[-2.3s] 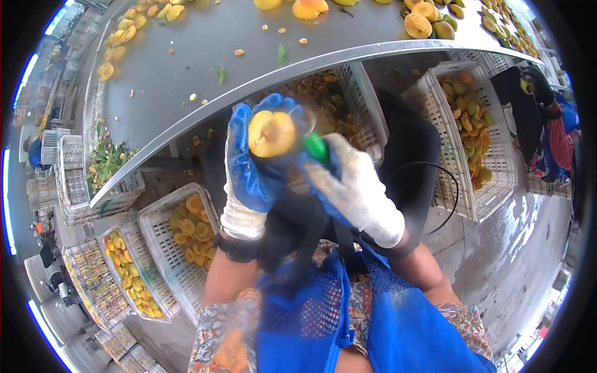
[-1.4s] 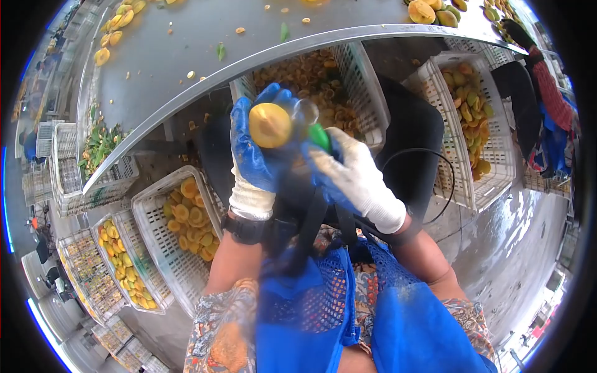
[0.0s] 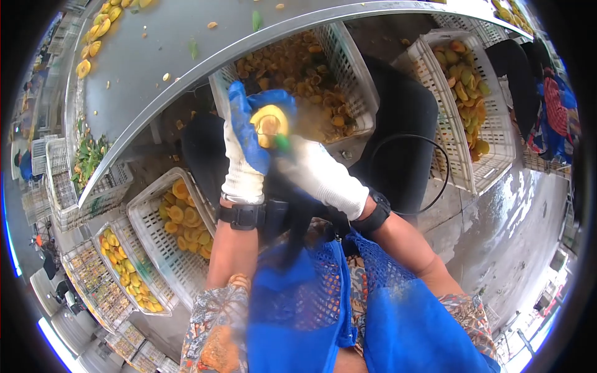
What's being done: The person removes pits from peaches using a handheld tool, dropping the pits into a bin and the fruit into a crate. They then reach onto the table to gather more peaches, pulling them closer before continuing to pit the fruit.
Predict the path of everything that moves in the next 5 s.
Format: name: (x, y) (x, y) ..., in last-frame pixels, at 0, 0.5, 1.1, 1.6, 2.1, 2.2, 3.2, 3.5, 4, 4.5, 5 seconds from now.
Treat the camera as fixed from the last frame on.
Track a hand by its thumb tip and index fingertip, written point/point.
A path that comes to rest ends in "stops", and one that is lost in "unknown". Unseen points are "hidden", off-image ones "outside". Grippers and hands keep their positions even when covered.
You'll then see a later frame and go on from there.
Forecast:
green-handled pitting tool: (279, 141) (281, 152) (309, 115) (303, 114) (302, 109) (296, 114) (293, 140) (294, 153) (296, 156) (299, 150) (302, 141)
yellow peach half: (270, 125) (273, 134) (287, 128) (287, 129) (288, 125) (287, 123) (282, 126) (285, 140) (286, 143) (290, 142) (296, 131)
left hand: (235, 87)/(274, 90) (248, 100)/(280, 110) (255, 111)/(281, 95) (276, 118)/(289, 118) (271, 112)/(291, 112) (271, 117)/(290, 114) (252, 97)/(290, 96) (272, 107)/(296, 121) (276, 111)/(297, 124) (300, 107)/(307, 131) (298, 95)/(313, 122)
right hand: (279, 162)/(289, 156) (283, 174)/(292, 171) (292, 133)/(303, 130) (302, 137)/(307, 129) (300, 132)/(305, 121) (298, 137)/(302, 127) (289, 157)/(301, 154) (291, 170)/(298, 178) (296, 168)/(294, 187) (309, 152)/(306, 175) (312, 144)/(307, 164)

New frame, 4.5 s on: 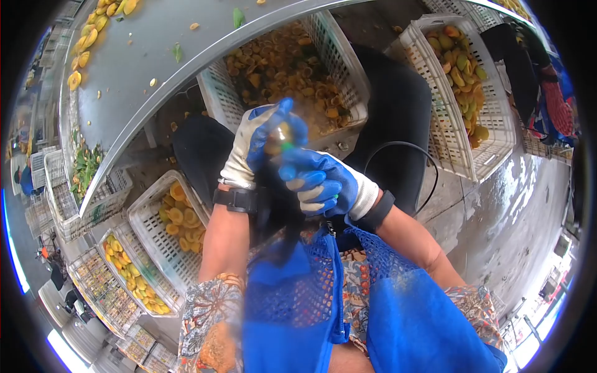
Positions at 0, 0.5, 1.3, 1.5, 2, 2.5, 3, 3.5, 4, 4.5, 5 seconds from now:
green-handled pitting tool: (286, 147) (289, 138) (300, 114) (304, 101) (312, 108) (323, 96) (262, 103) (261, 140) (268, 158) (268, 142) (306, 115)
yellow peach half: (278, 139) (284, 128) (261, 120) (232, 126) hidden hidden hidden hidden hidden hidden hidden
large orange peach half: hidden hidden outside outside outside outside (227, 83) (246, 113) (265, 130) (261, 108) (164, 156)
left hand: (286, 102)/(296, 126) (282, 91)/(301, 117) (233, 99)/(263, 94) (202, 104)/(234, 96) (141, 73)/(127, 61) outside (173, 75)/(220, 49) (193, 94)/(239, 80) (237, 97)/(270, 99) (222, 90)/(257, 80) (142, 149)/(138, 134)
right hand: (297, 149)/(294, 173) (300, 140)/(295, 161) (307, 120)/(294, 144) (296, 116)/(303, 123) (308, 121)/(320, 119) (322, 107)/(329, 103) (261, 128)/(272, 110) (259, 167)/(273, 155) (272, 173)/(274, 193) (289, 146)/(277, 171) (302, 128)/(316, 128)

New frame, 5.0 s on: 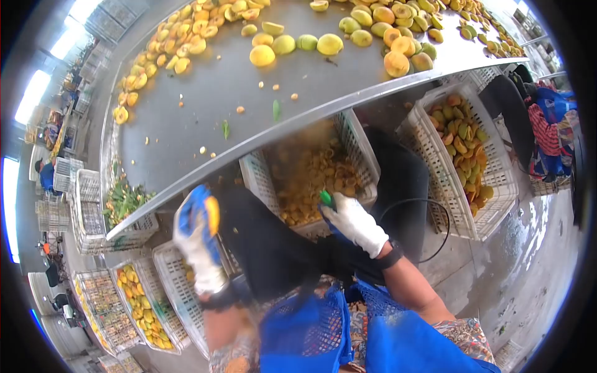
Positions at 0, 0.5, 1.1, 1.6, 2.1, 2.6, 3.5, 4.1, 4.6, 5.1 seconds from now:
green-handled pitting tool: (326, 197) (323, 193) (337, 180) (305, 182) (296, 177) (298, 214) (304, 231) (304, 234) (305, 226) (308, 222)
round yellow peach half: (262, 56) (262, 56) (229, 87) (266, 179) (285, 207) (283, 200) (302, 213) (299, 222) (304, 212) (307, 208)
left hand: (198, 206)/(194, 193) (253, 69)/(237, 52) (209, 72)/(235, 72) (230, 180)/(259, 157) (255, 190)/(279, 177) (253, 180)/(286, 170) (293, 183)/(311, 195) (304, 189)/(313, 205) (290, 184)/(309, 191) (294, 179)/(312, 187)
right hand: (322, 207)/(333, 207) (321, 206)/(328, 198) (333, 193)/(338, 188) (296, 201)/(307, 201) (297, 197)/(303, 178) (297, 232)/(307, 217) (300, 246)/(302, 253) (306, 243)/(302, 259) (314, 232)/(307, 246) (316, 234)/(309, 239)

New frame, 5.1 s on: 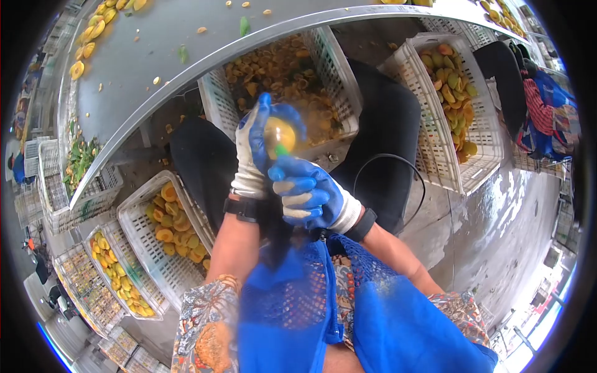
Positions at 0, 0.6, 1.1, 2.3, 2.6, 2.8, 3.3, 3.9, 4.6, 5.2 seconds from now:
green-handled pitting tool: (281, 151) (292, 159) (303, 144) (320, 92) (324, 99) (333, 93) (256, 113) (263, 105) (278, 133) (271, 141)
round yellow peach half: (279, 136) (282, 152) (157, 183) hidden hidden hidden hidden hidden hidden hidden
yellow-green peach half: outside outside outside outside outside (228, 11) (229, 104) (242, 109) (259, 116) (262, 125)
left hand: (263, 99)/(285, 110) (294, 121)/(300, 134) (133, 152)/(154, 144) (209, 5)/(203, 2) (282, 20)/(263, 6) outside (180, 78)/(217, 55) (243, 94)/(267, 89) (223, 86)/(260, 67) (236, 87)/(267, 94)
right hand: (291, 167)/(282, 173) (295, 170)/(293, 191) (306, 154)/(309, 149) (315, 103)/(315, 110) (316, 110)/(316, 115) (325, 103)/(326, 105) (254, 136)/(266, 114) (269, 124)/(277, 104) (272, 153)/(288, 145) (268, 162)/(282, 161)

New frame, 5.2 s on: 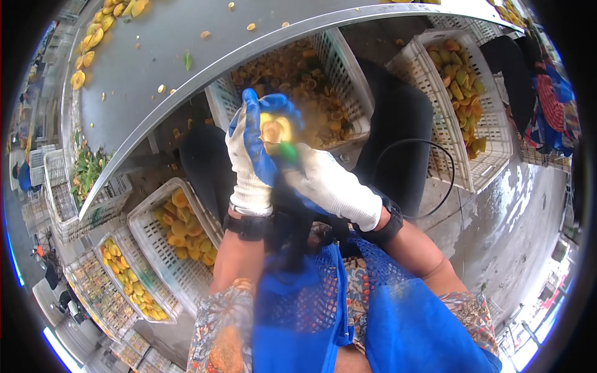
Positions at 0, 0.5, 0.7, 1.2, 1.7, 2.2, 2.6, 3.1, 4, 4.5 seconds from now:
green-handled pitting tool: (285, 150) (285, 162) (287, 161) (285, 169) (307, 126) (313, 139) (327, 119) (339, 108) (280, 148) (288, 165)
yellow-green peach half: (274, 131) (277, 145) (280, 145) (281, 158) (263, 126) hidden hidden hidden hidden hidden
small green peach half: outside outside outside outside outside outside outside outside (258, 132) (274, 144)
left hand: (247, 96)/(279, 101) (265, 106)/(286, 121) (277, 107)/(294, 127) (301, 124)/(303, 146) (240, 97)/(261, 98) (135, 181)/(121, 173) outside outside (240, 113)/(265, 97) (250, 108)/(281, 124)
right hand: (283, 172)/(297, 169) (284, 176)/(286, 194) (290, 175)/(285, 199) (292, 173)/(289, 197) (302, 143)/(305, 156) (314, 154)/(325, 149) (327, 132)/(337, 134) (336, 120)/(339, 110) (279, 175)/(294, 156) (286, 185)/(293, 186)

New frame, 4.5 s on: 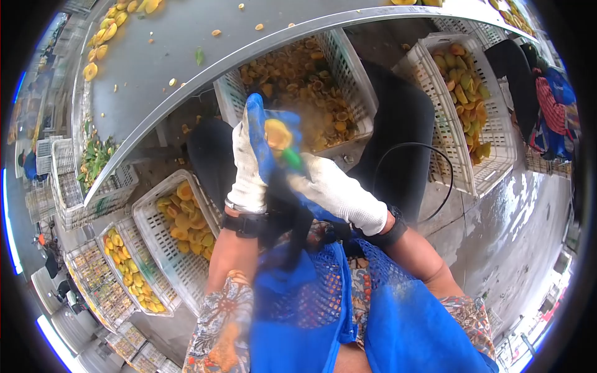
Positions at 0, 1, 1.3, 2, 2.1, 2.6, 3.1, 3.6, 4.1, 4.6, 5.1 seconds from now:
green-handled pitting tool: (289, 156) (316, 132) (314, 140) (331, 115) (335, 114) (339, 120) (336, 114) (301, 136) (298, 147) (304, 143) (286, 152)
small green peach half: (277, 135) (258, 118) (167, 172) hidden hidden hidden hidden hidden hidden hidden hidden
yellow-green peach half: outside outside outside outside outside (223, 2) (273, 110) (285, 116) (292, 128) (286, 125) (282, 134)
left hand: (255, 100)/(284, 117) (235, 87)/(263, 93) (153, 146)/(159, 143) outside outside outside (248, 88)/(280, 75) (253, 95)/(285, 77) (268, 95)/(295, 97) (276, 98)/(292, 95) (274, 104)/(292, 106)
right hand: (286, 174)/(293, 176) (312, 145)/(308, 165) (314, 154)/(326, 150) (333, 126)/(335, 135) (339, 126)/(339, 137) (340, 140)/(344, 139) (330, 134)/(340, 133) (296, 161)/(312, 144) (305, 170)/(315, 164) (312, 167)/(314, 160) (297, 185)/(301, 183)

